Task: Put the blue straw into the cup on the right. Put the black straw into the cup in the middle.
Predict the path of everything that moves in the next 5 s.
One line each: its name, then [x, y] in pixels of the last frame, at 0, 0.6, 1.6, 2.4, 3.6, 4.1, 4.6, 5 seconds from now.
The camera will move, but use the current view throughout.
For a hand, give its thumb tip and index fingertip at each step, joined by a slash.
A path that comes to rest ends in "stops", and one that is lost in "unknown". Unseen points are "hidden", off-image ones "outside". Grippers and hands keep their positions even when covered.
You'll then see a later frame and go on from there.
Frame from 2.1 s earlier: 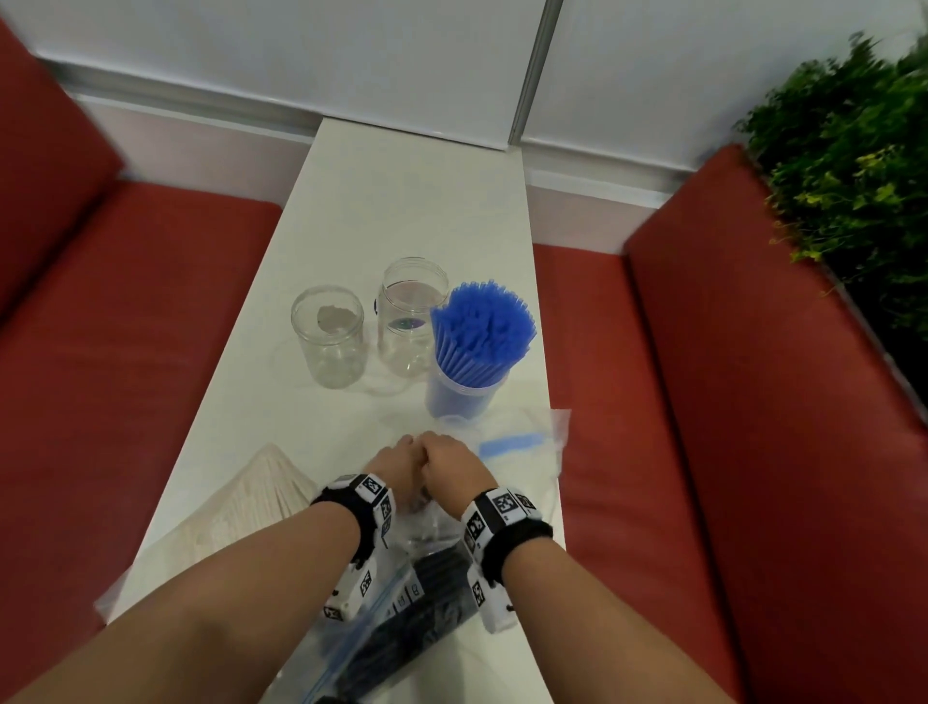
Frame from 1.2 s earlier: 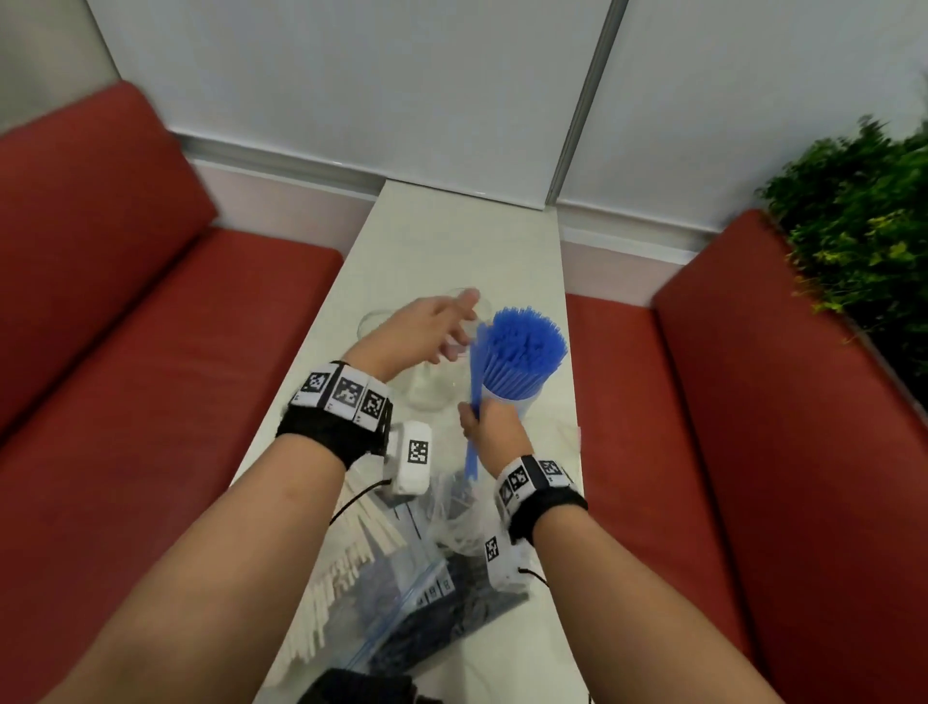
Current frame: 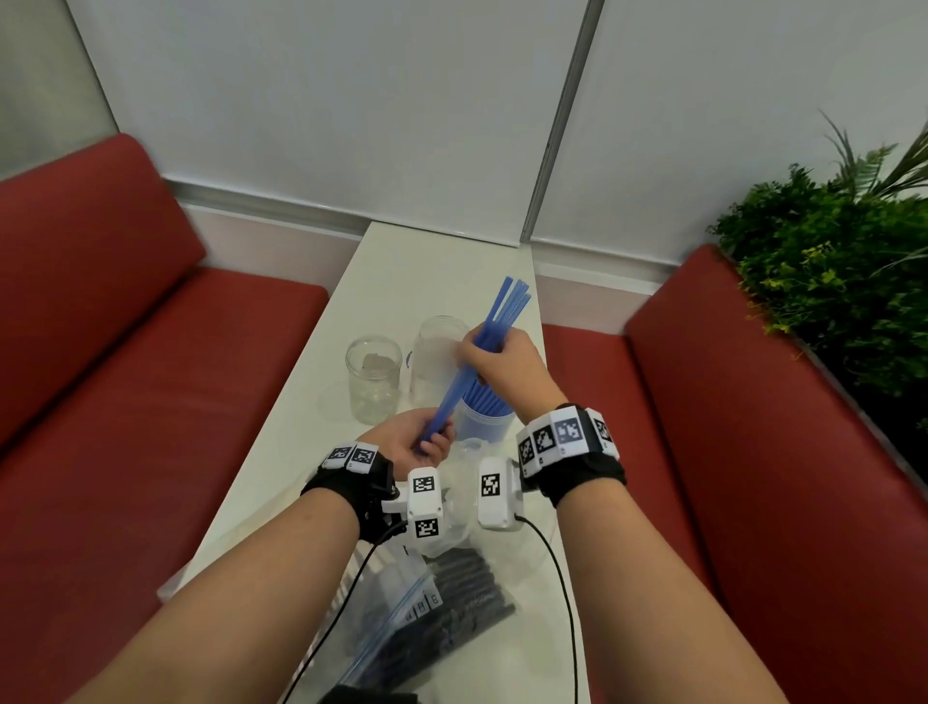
bunch of blue straws: [477, 357] [532, 343] hidden hidden hidden hidden hidden hidden
clear plastic bag: [486, 540] [486, 540] [486, 540] [511, 503] [449, 360] [458, 362] [474, 408] [485, 425]
left hand: [456, 419]/[452, 425] [466, 396]/[456, 405] [471, 394]/[465, 399] [454, 506]/[447, 515] [331, 261]/[353, 264] [372, 304]/[376, 288] [397, 259]/[396, 280] [370, 208]/[360, 270]
right hand: [455, 348]/[464, 357] [515, 338]/[520, 344] [476, 343]/[497, 321] [542, 523]/[551, 555] [590, 333]/[592, 381] [593, 333]/[590, 340] [605, 345]/[599, 359] [657, 369]/[642, 403]

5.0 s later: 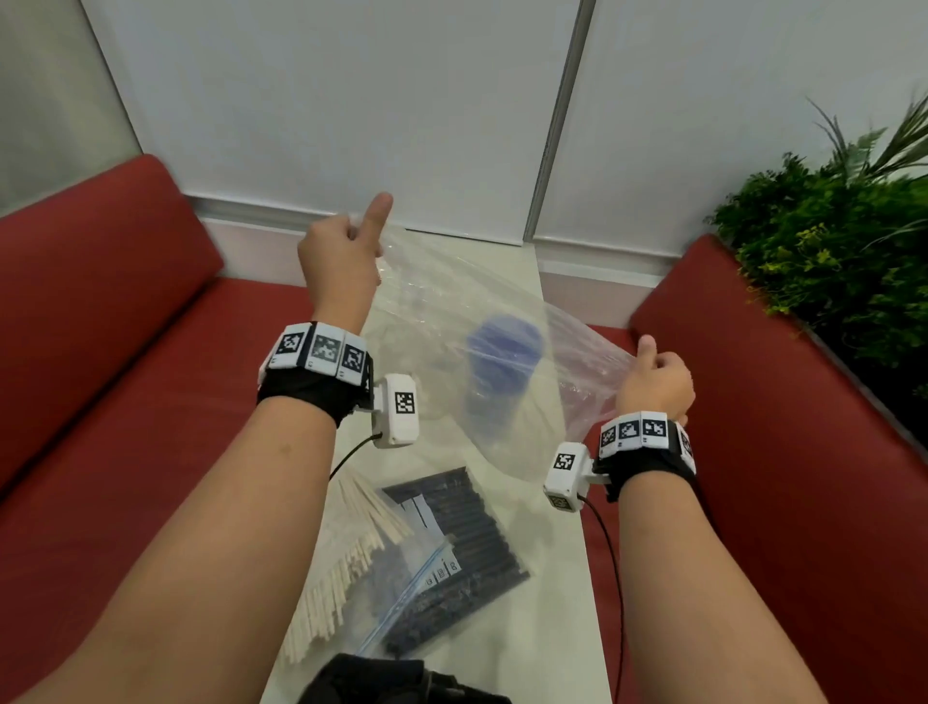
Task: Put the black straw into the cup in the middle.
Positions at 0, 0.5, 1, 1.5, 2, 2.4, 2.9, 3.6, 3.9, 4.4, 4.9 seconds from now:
clear plastic bag: [493, 356] [507, 344] [465, 397] [438, 322] [451, 326] [487, 320] [479, 391] [465, 366] [456, 411] [477, 349] [514, 386]
left hand: [387, 192]/[378, 249] [475, 350]/[477, 321] [399, 225]/[381, 225] [451, 237]/[428, 230] [450, 207]/[442, 235] [414, 192]/[365, 170] [423, 283]/[430, 282] [376, 315]/[408, 319] [469, 346]/[499, 363] [484, 358]/[413, 260] [468, 371]/[472, 373]
right hand: [651, 334]/[640, 368] [580, 281]/[568, 300] [477, 319]/[481, 321] [515, 344]/[509, 357] [484, 391]/[530, 329] [548, 304]/[537, 304] [548, 361]/[543, 345] [604, 368]/[593, 341] [466, 399]/[473, 333] [489, 343]/[481, 347] [556, 376]/[549, 379]

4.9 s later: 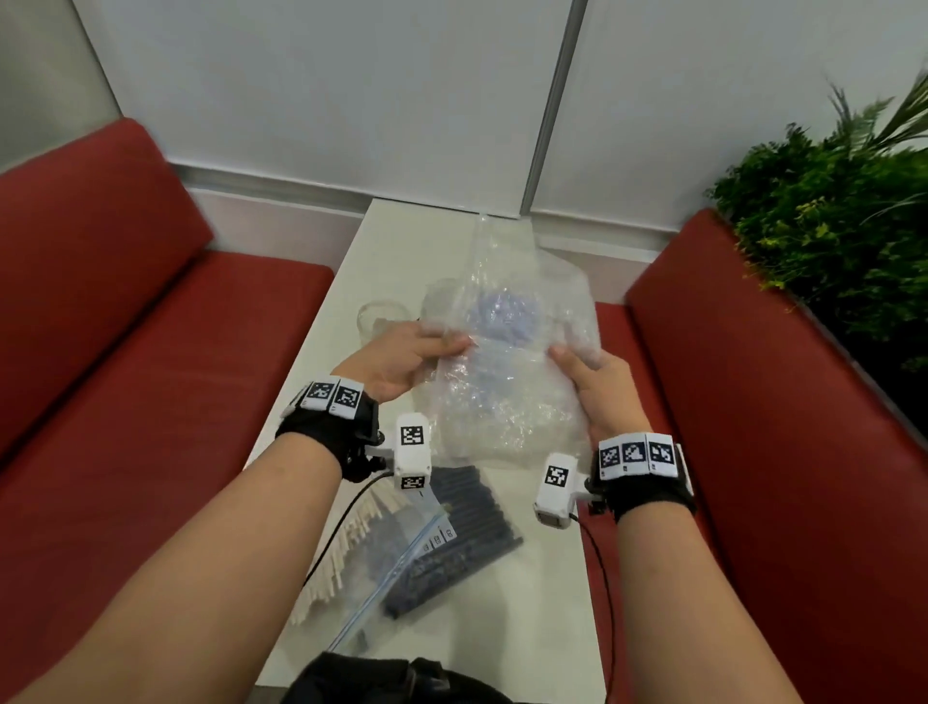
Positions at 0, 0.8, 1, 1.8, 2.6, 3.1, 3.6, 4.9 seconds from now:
clear plastic bag: [510, 356] [560, 539] [566, 553] [493, 580] stops
zip bag of black straws: [447, 540] [450, 481] [447, 488] [462, 426] [415, 403] [406, 392] [391, 385] [417, 414]
left hand: [464, 342]/[468, 344] [506, 509]/[507, 508] [498, 579]/[506, 497] [440, 389]/[438, 370] [412, 368]/[412, 388] [427, 369]/[416, 378] [418, 362]/[410, 378] [363, 366]/[374, 360]
right hand: [552, 347]/[545, 350] [505, 577]/[537, 528] [515, 589]/[552, 537] [488, 504]/[487, 522] [423, 395]/[437, 362] [426, 371]/[427, 373] [421, 363]/[418, 367] [479, 392]/[474, 387]

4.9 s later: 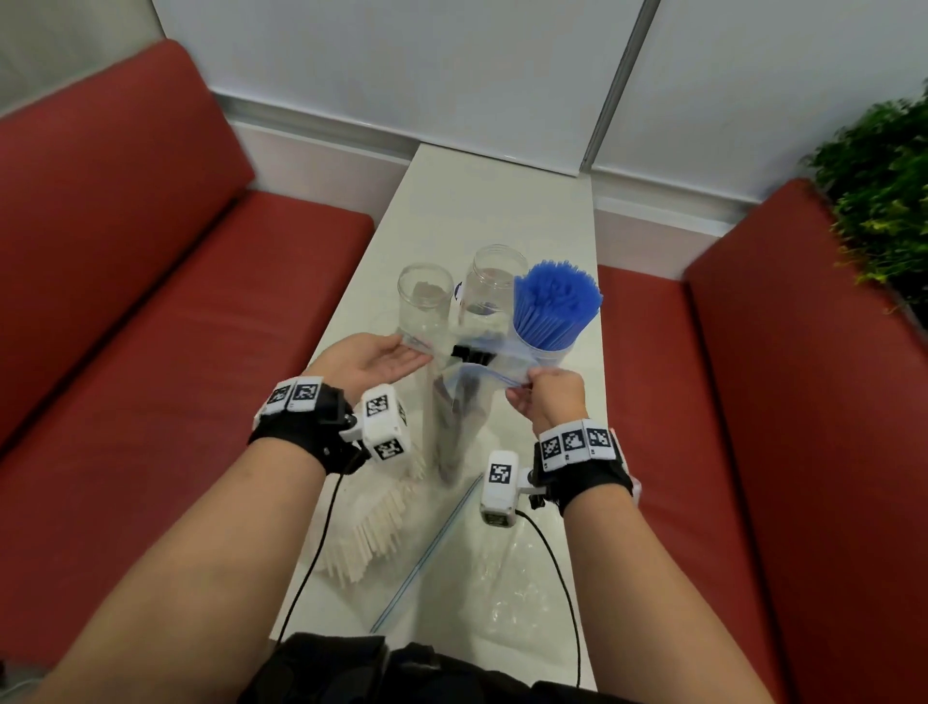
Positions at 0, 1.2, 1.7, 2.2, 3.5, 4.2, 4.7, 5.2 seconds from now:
zip bag of black straws: [461, 406] [439, 407] [442, 404] [439, 402] [448, 383] stops
bunch of black straws: hidden hidden hidden [469, 356] [533, 165] [489, 263] [474, 282] [476, 270]
left hand: [404, 340]/[416, 335] [412, 325]/[421, 343] [422, 321]/[436, 344] [414, 314]/[432, 332] [423, 300]/[436, 325] [425, 298]/[436, 323] [427, 305]/[436, 332] [406, 306]/[425, 323]
right hand: [526, 380]/[521, 374] [482, 380]/[469, 359] [444, 408]/[450, 368] [450, 358]/[454, 343] [530, 135]/[536, 132] [479, 253]/[483, 248] [473, 276]/[475, 264] [449, 375]/[460, 370]

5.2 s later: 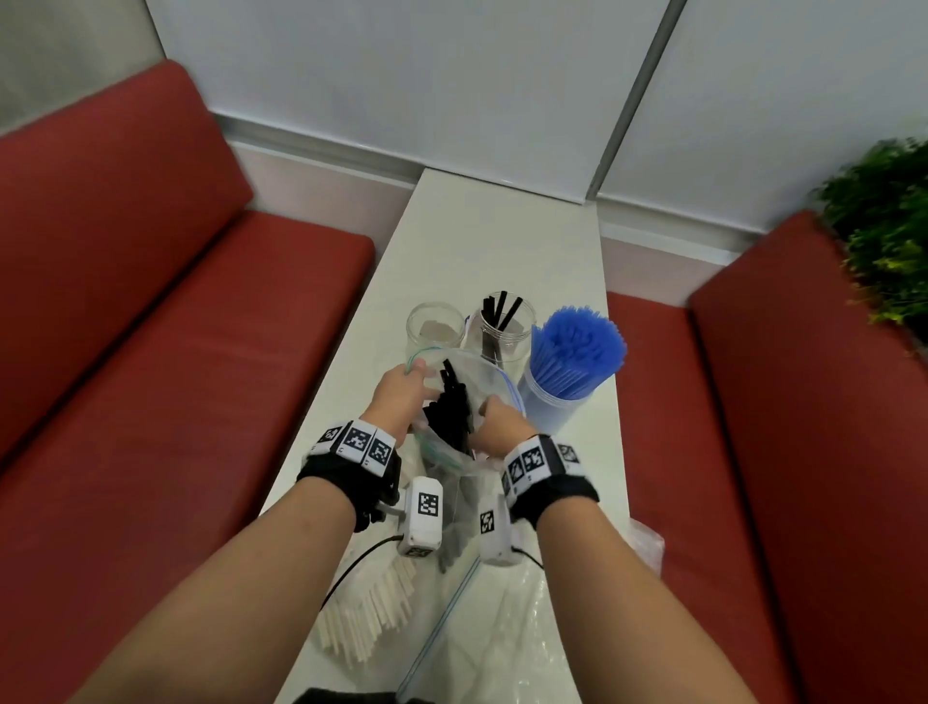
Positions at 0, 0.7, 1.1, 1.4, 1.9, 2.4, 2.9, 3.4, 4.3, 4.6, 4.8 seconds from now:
zip bag of black straws: [458, 443] [463, 450] [465, 442] [465, 436] [457, 436] [459, 441] [467, 460] [468, 451] [466, 423] stops
bunch of black straws: hidden [483, 413] [493, 396] [554, 238] [499, 302] hidden hidden hidden hidden hidden hidden
bunch of black straws: hidden hidden hidden hidden hidden hidden [473, 421] [486, 392] [541, 256] [523, 290] hidden
left hand: [422, 358]/[441, 375] [425, 361]/[444, 381] [429, 356]/[446, 377] [429, 353]/[446, 376] [427, 353]/[443, 377] [432, 352]/[451, 372] [437, 359]/[457, 382] [438, 350]/[459, 372] [437, 339]/[457, 364] stops
right hand: [467, 432]/[477, 424] [471, 408]/[478, 400] [485, 361]/[483, 353] [560, 200]/[567, 184] [510, 272]/[517, 251] [472, 418]/[468, 428] [467, 443]/[464, 427] [470, 403]/[480, 370] [529, 249]/[540, 238] [512, 258]/[536, 243] [503, 259]/[512, 237]

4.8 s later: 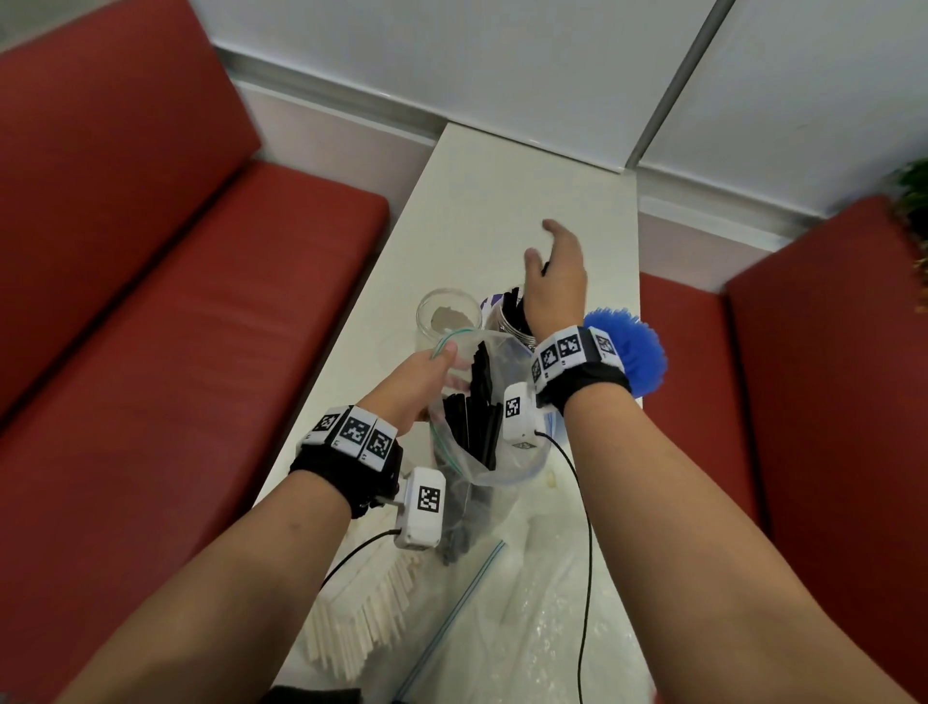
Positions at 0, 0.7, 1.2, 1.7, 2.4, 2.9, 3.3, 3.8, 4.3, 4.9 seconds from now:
zip bag of black straws: [476, 438] [473, 448] [481, 466] [478, 471] [475, 459] [477, 440] [476, 438] [475, 438] [470, 450] [477, 464]
bunch of black straws: hidden hidden [490, 426] [497, 434] [529, 372] [570, 261] [536, 309] hidden hidden hidden
left hand: [451, 341]/[470, 369] [450, 347]/[470, 370] [459, 369]/[466, 401] [436, 367]/[463, 381] [440, 353]/[465, 372] [434, 343]/[456, 363] [440, 339]/[461, 362] [441, 341]/[462, 366] [441, 356]/[463, 383] [450, 363]/[475, 384]
right hand: [532, 250]/[545, 224] [533, 259]/[511, 249] [473, 437]/[483, 418] [482, 436]/[487, 409] [527, 322]/[529, 307] [568, 231]/[579, 217] [562, 229]/[576, 201] [508, 253]/[522, 226] [449, 426]/[450, 403] [472, 420]/[489, 409]

